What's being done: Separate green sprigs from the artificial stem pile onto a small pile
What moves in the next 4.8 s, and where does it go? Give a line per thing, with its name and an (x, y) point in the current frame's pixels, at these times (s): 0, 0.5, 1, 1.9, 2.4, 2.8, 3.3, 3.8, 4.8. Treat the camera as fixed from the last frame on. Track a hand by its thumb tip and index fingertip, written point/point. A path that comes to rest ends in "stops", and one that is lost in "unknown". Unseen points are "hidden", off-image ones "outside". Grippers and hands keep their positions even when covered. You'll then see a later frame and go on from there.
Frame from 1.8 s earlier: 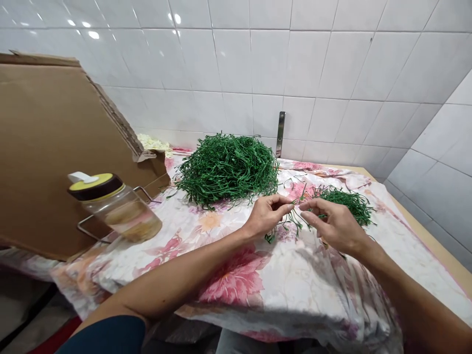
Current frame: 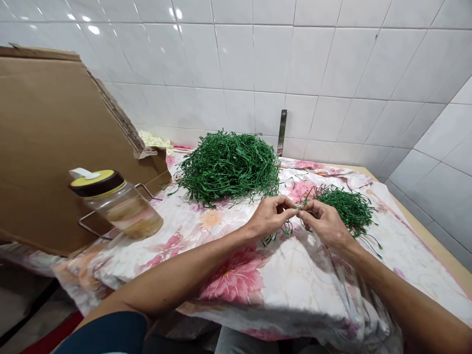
bunch of green artificial stems: (280, 226) (283, 226) (282, 229) (291, 227) (298, 218) (273, 219) (274, 222) (279, 227) (276, 230)
left hand: (299, 212)/(295, 213) (300, 208)/(300, 208) (299, 208)/(293, 216) (294, 215)/(293, 219) (298, 218)/(297, 222) (289, 198)/(286, 202) (295, 201)/(290, 206) (300, 211)/(297, 216) (300, 208)/(289, 219)
right hand: (297, 212)/(299, 214) (296, 212)/(297, 217) (295, 215)/(299, 219) (299, 222)/(300, 223) (303, 216)/(304, 217) (330, 196)/(334, 198) (336, 188)/(338, 191) (302, 216)/(302, 220) (300, 214)/(301, 215)

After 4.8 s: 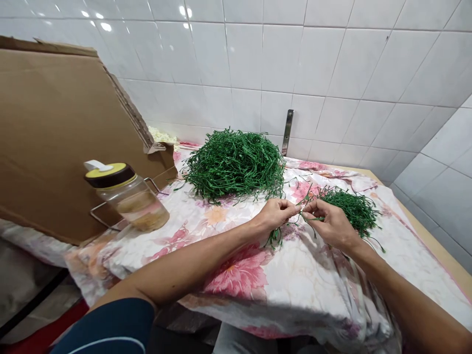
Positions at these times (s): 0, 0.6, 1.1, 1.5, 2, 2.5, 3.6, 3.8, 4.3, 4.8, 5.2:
bunch of green artificial stems: (280, 228) (279, 234) (279, 234) (279, 235) (281, 236) (296, 220) (282, 225) stops
right hand: (305, 214)/(305, 215) (298, 221)/(304, 222) (307, 220)/(304, 221) (305, 219)/(305, 224) (304, 218)/(306, 223) (306, 214)/(307, 219) (310, 207)/(310, 206) (301, 211)/(299, 215) (301, 209)/(300, 215) (303, 209)/(302, 214) (304, 209)/(302, 210)

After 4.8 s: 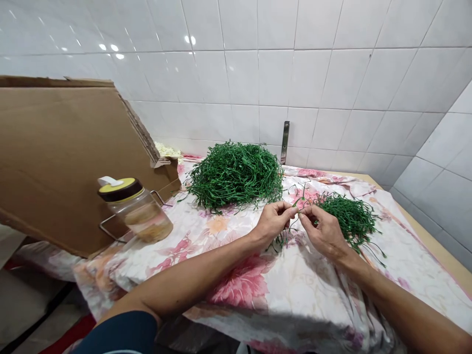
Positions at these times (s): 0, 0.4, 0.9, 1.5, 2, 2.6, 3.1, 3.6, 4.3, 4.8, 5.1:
bunch of green artificial stems: (283, 232) (283, 234) (282, 235) (282, 238) (298, 220) (285, 229) (283, 229) (284, 231) (272, 221) (274, 218) (279, 218)
small green sprig: hidden hidden hidden hidden hidden (301, 201) (301, 201) (302, 203) (293, 231) hidden hidden
left hand: (301, 207)/(294, 218) (301, 208)/(294, 220) (302, 210)/(293, 221) (302, 212)/(295, 221) (298, 217)/(299, 222) (298, 205)/(293, 213) (299, 206)/(293, 214) (300, 209)/(294, 215) (290, 197)/(283, 204) (287, 191)/(287, 200) (285, 189)/(289, 201)
right hand: (301, 216)/(300, 220) (302, 216)/(300, 217) (302, 217)/(301, 219) (304, 221)/(305, 224) (303, 218)/(304, 220) (298, 215)/(299, 216) (299, 212)/(301, 219) (298, 215)/(304, 220) (296, 223)/(300, 227) (352, 187)/(355, 186) (332, 198)/(328, 196)

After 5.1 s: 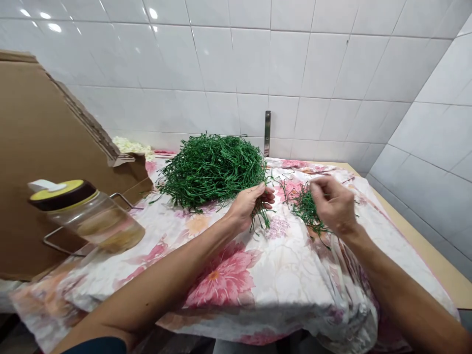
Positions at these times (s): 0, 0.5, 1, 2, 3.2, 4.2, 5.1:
bunch of green artificial stems: (262, 211) (272, 224) (280, 218) (277, 213) (285, 212) (278, 216) (271, 223)
left hand: (267, 182)/(272, 193) (281, 196)/(287, 204) (285, 205)/(279, 210) (279, 194)/(276, 210) (280, 202)/(274, 211) (281, 213)/(284, 214) (286, 212)/(282, 214)
right hand: (313, 187)/(309, 186) (274, 220)/(276, 225) (287, 204)/(290, 210) (288, 208)/(288, 206) (293, 204)/(292, 208) (291, 213)/(288, 209) (289, 207)/(290, 207)

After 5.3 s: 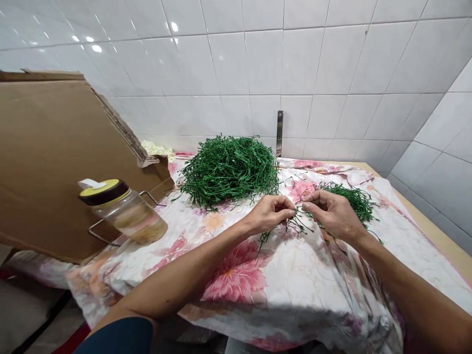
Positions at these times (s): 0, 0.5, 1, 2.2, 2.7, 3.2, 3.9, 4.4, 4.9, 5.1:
left hand: (298, 214)/(294, 215) (293, 212)/(294, 214) (294, 212)/(294, 212) (297, 219)/(295, 222) (294, 221)/(296, 223) (291, 218)/(293, 220) (291, 215)/(292, 216) (290, 221)/(292, 223) (297, 209)/(294, 210) (298, 209)/(294, 210)
right hand: (303, 205)/(304, 206) (306, 201)/(308, 205) (307, 201)/(308, 205) (300, 222)/(299, 216) (300, 223)/(302, 225) (297, 224)/(299, 225) (300, 216)/(298, 217) (310, 206)/(309, 210) (347, 181)/(343, 178) (331, 189)/(326, 184)

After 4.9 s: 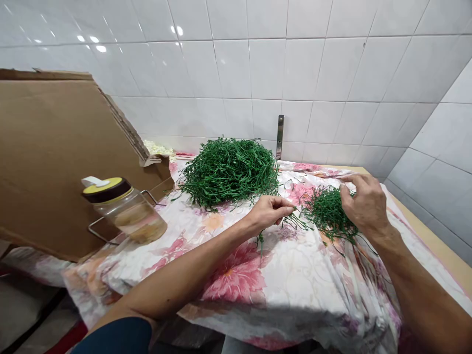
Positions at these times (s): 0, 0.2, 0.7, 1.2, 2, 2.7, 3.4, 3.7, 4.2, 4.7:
bunch of green artificial stems: (284, 220) (285, 220) (287, 219) (292, 222) (293, 226) (293, 222) (284, 220) (283, 213) (292, 221) (293, 218)
left hand: (297, 210)/(294, 212) (298, 211)/(293, 212) (296, 214)/(294, 215) (294, 214)/(294, 216) (294, 217)/(293, 219) (291, 217)/(289, 220) (288, 215)/(288, 218) (294, 204)/(291, 207) (300, 213)/(295, 212) (299, 217)/(296, 217)
right hand: (345, 185)/(341, 181) (330, 192)/(325, 186) (302, 212)/(304, 217) (297, 211)/(299, 216) (297, 217)/(299, 213) (295, 219)/(298, 210) (325, 196)/(329, 196) (335, 190)/(333, 189) (298, 218)/(295, 211) (299, 213)/(299, 209)

